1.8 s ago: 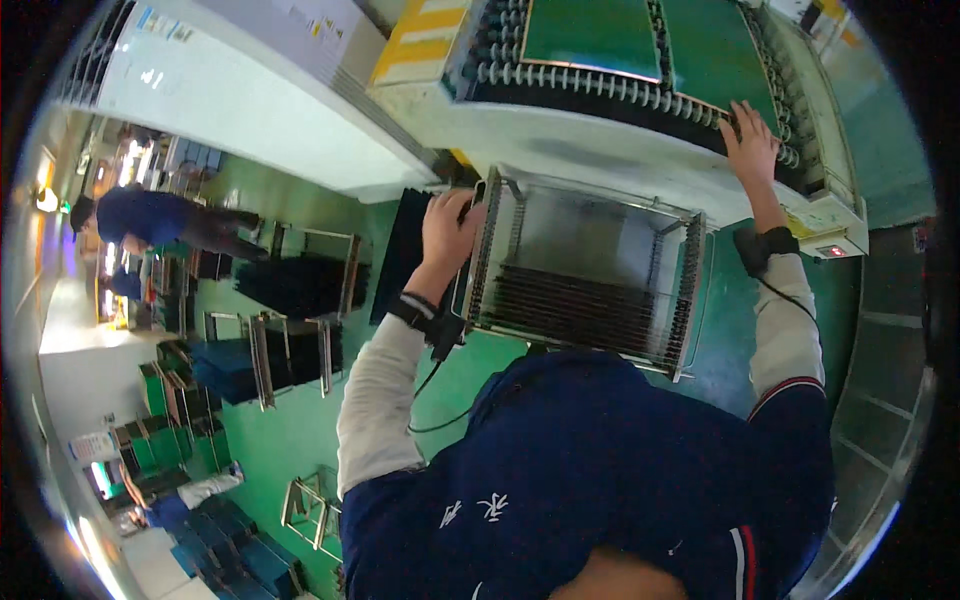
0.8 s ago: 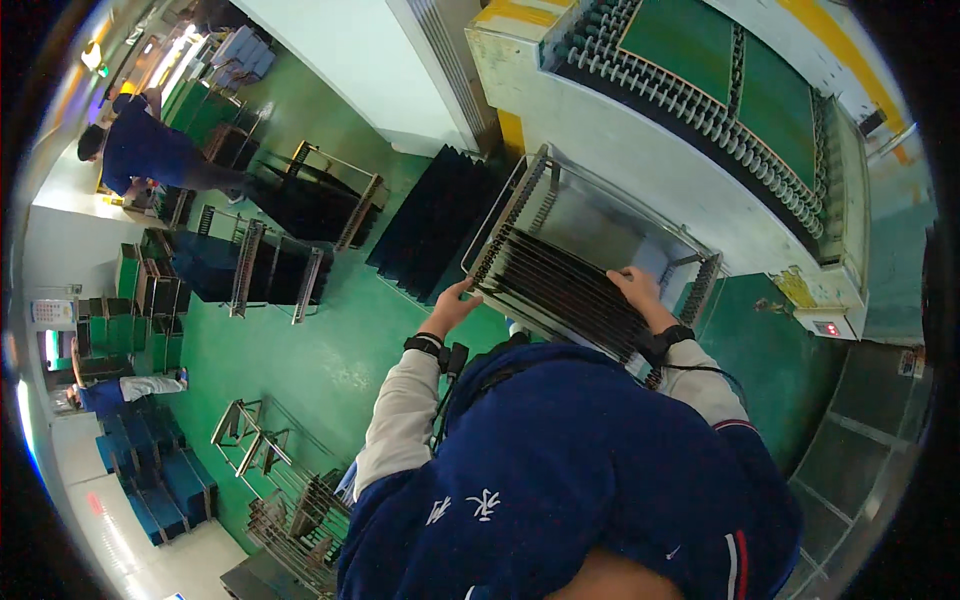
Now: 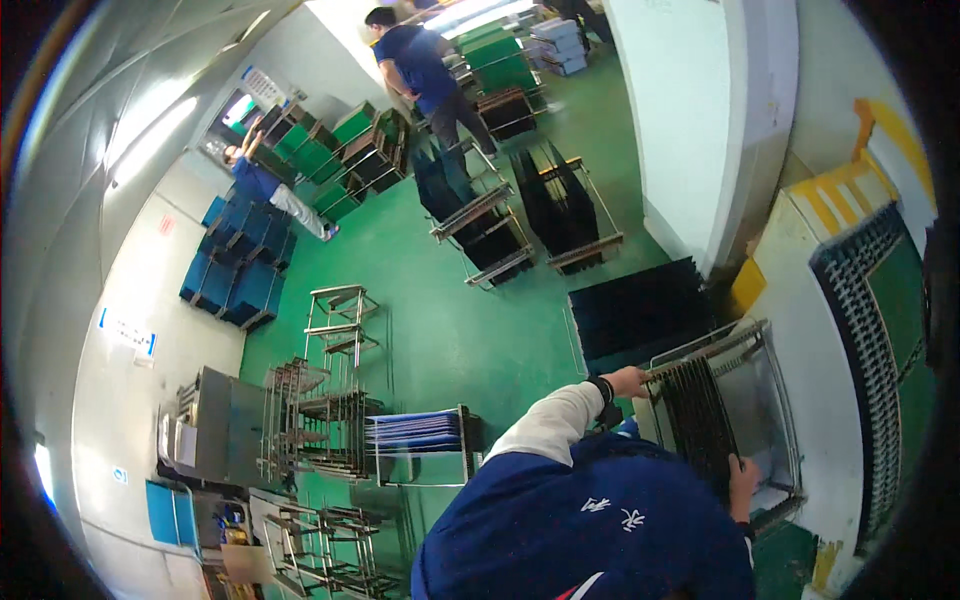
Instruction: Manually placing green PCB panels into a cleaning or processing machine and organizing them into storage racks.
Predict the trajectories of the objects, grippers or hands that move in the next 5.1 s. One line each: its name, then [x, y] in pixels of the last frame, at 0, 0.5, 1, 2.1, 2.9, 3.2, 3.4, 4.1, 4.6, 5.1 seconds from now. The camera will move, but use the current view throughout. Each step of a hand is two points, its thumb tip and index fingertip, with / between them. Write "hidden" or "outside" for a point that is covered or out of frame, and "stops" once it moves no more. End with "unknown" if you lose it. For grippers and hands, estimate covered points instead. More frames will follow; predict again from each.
green PCB panel: hidden hidden hidden [821, 407] [793, 401] [798, 399] [800, 398] [802, 394] [795, 390] [821, 379]
green PCB panel: hidden hidden hidden hidden hidden hidden hidden hidden [820, 397] [861, 461]
left hand: [647, 396]/[651, 376] [648, 399]/[653, 375] [647, 396]/[653, 376] [650, 393]/[653, 377] [659, 380]/[650, 380] [715, 381]/[711, 395] [727, 397]/[724, 396] [727, 393]/[732, 389] [727, 385]/[737, 382] [753, 360]/[763, 361]
right hand: [734, 456]/[741, 462] [735, 456]/[738, 464] [737, 463]/[736, 461] [825, 473]/[836, 472] [817, 448]/[806, 437] [820, 439]/[807, 433] [823, 436]/[809, 430] [791, 464]/[772, 447] [799, 471]/[788, 458] [815, 515]/[810, 503]

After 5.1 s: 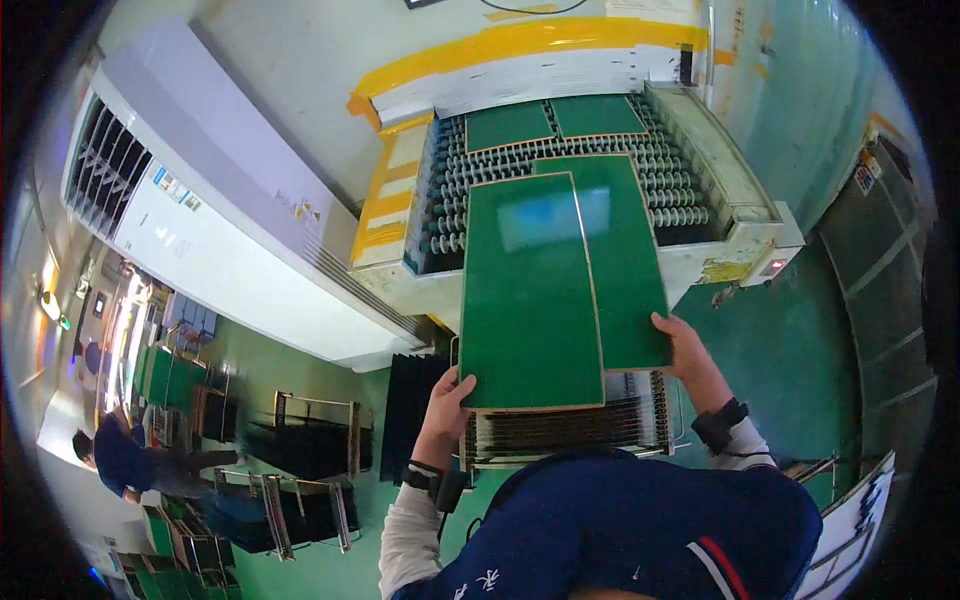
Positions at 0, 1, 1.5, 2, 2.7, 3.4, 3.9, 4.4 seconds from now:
green PCB panel: [528, 288] [539, 221] [535, 218] [533, 213] [532, 207] [468, 210] stops
green PCB panel: [618, 258] [647, 211] [644, 205] [640, 201] [640, 192] [599, 211] stops
left hand: [470, 378]/[477, 366] [476, 318]/[477, 304] [471, 312]/[472, 299] [467, 307]/[468, 298] [455, 330]/[458, 323] [438, 443]/[442, 443] [468, 453]/[466, 453] [481, 448]/[474, 449]
right hand: [655, 313]/[641, 318] [680, 296]/[672, 290] [678, 288]/[671, 284] [677, 282]/[671, 280] [675, 277]/[669, 277] [660, 271]/[647, 279] [581, 407]/[591, 399] [587, 400]/[594, 398]

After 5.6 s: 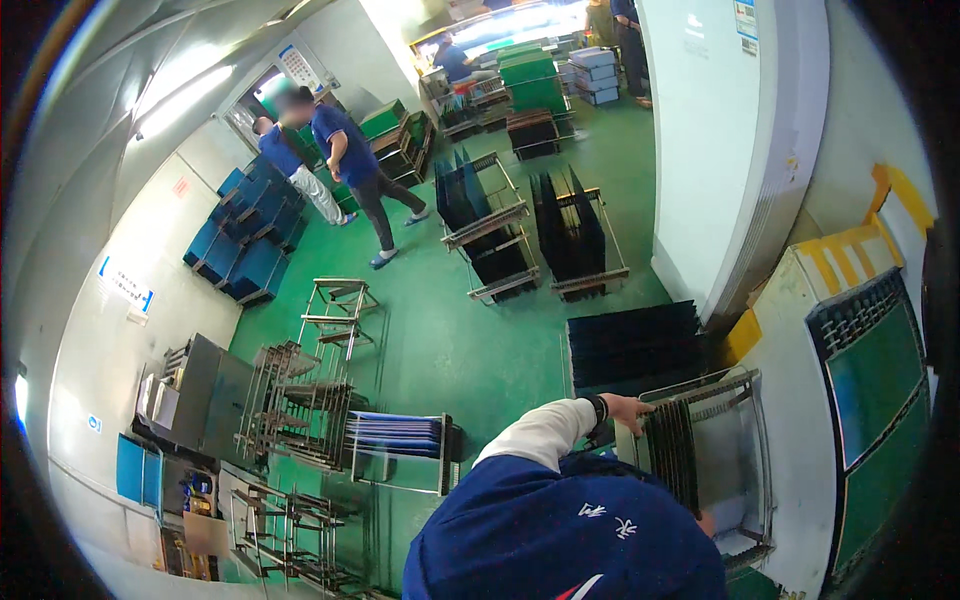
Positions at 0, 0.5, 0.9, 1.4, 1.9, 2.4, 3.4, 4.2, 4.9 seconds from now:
right hand: [687, 515]/[694, 512] [686, 515]/[694, 514] [686, 515]/[693, 515] [687, 515]/[693, 512] [689, 510]/[695, 508] [690, 476]/[696, 473] [685, 473]/[693, 471] [690, 515]/[696, 515] [689, 514]/[693, 512]

